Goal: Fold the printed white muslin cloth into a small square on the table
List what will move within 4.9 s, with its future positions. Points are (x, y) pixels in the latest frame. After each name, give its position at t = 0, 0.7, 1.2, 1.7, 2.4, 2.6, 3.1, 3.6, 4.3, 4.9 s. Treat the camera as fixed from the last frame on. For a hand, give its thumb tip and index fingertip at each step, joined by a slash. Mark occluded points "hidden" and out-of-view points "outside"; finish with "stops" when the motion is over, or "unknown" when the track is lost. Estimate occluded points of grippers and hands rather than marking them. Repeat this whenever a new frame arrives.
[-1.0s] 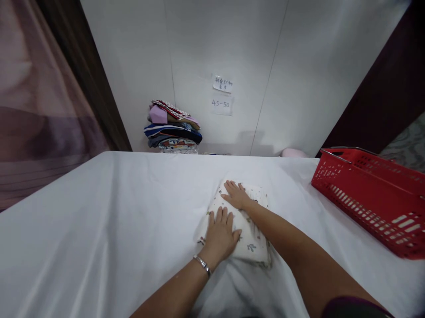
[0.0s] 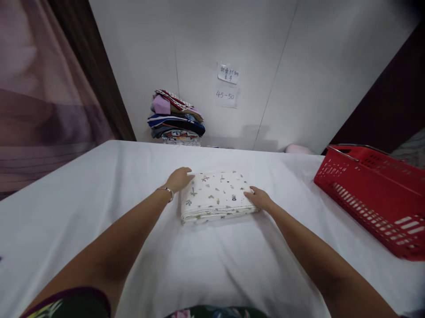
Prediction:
left hand: (192, 175)/(191, 172) (209, 211)/(211, 211) (209, 212)/(211, 214) (209, 212)/(210, 214) stops

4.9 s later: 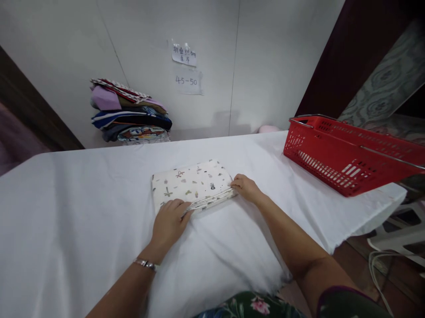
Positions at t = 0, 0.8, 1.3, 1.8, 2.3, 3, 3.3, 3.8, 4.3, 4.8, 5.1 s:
right hand: (234, 186)/(230, 188) (239, 190)/(233, 190) (239, 185)/(236, 189) (239, 192)/(234, 191) (239, 191)/(233, 191) (240, 192)/(234, 190) (238, 192)/(233, 190) (239, 191)/(233, 191) (238, 191)/(233, 190) (237, 191)/(232, 190) (240, 188)/(234, 188)

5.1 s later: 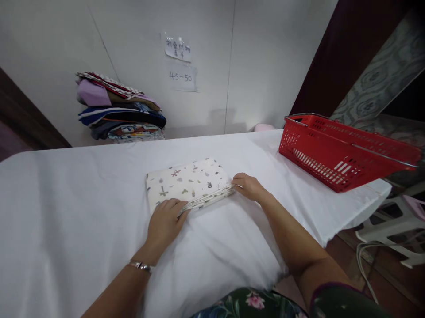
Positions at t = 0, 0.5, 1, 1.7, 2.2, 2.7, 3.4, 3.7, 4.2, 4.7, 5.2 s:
left hand: (187, 209)/(187, 205) (186, 209)/(187, 205) (187, 210)/(188, 206) (185, 212)/(188, 207) (190, 209)/(189, 204) (228, 180)/(227, 178) (224, 177)/(224, 177) (227, 184)/(228, 181) (228, 185)/(230, 183) (229, 187)/(231, 183) (221, 197)/(224, 196)
right hand: (236, 186)/(230, 186) (231, 185)/(232, 188) (227, 187)/(231, 185) (227, 183)/(231, 180) (227, 182)/(230, 178) (229, 175)/(229, 171) (230, 188)/(234, 189) (234, 187)/(235, 187) (235, 185)/(237, 185) (233, 175)/(236, 184) (231, 184)/(234, 187)

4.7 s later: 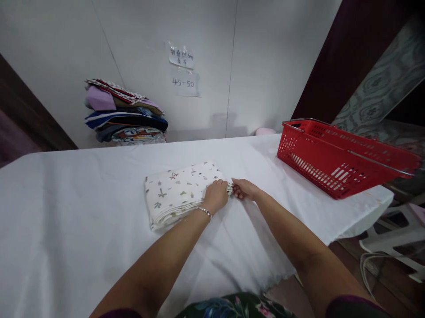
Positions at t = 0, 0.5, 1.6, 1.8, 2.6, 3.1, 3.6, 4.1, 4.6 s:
left hand: (224, 191)/(227, 188) (216, 201)/(219, 200) (149, 231)/(160, 221) (155, 225)/(161, 220) (178, 205)/(172, 194) (178, 183)/(169, 175) (164, 188)/(155, 180) (156, 197)/(145, 187) (153, 206)/(154, 201)
right hand: (229, 180)/(231, 189) (227, 188)/(230, 191) (225, 193)/(222, 189) (224, 193)/(220, 189) (196, 180)/(197, 170) (199, 179)/(202, 170) (204, 180)/(205, 171) (214, 190)/(214, 181) (197, 199)/(193, 199)

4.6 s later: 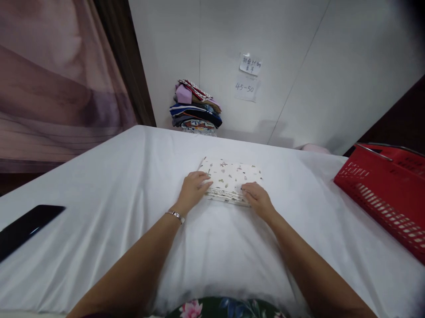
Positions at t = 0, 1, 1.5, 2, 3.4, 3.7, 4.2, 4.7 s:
left hand: (210, 183)/(210, 180) (216, 190)/(216, 193) (216, 190)/(215, 194) (217, 195)/(219, 192) (222, 195)/(223, 196) (230, 196)/(232, 199) (235, 198)/(235, 201) (236, 199)/(237, 201)
right hand: (246, 192)/(240, 190) (240, 198)/(235, 197) (241, 197)/(236, 197) (239, 200)/(235, 197) (240, 197)/(236, 195) stops

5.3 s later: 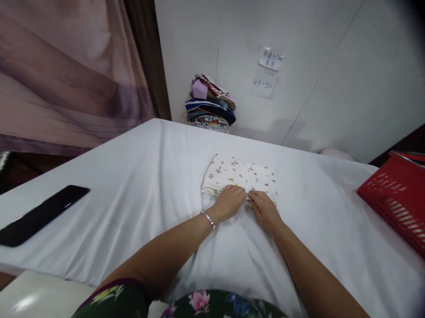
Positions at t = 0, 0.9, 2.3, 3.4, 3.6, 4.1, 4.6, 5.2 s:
printed white muslin cloth: (240, 178) (241, 180) (240, 184) (233, 176) (231, 174) (232, 177) (232, 177) (230, 174)
left hand: (242, 198)/(244, 199) (205, 188)/(211, 186) (228, 172)/(224, 164) (207, 169)/(199, 163) (200, 171)/(198, 168) (197, 182)/(202, 172) (196, 178)/(200, 175) (197, 178)/(201, 174)
right hand: (252, 201)/(245, 195) (250, 204)/(243, 198) (255, 185)/(256, 178) (256, 186)/(256, 179) (238, 186)/(236, 179) (221, 193)/(218, 181) (224, 191)/(218, 181) (225, 191)/(216, 181)

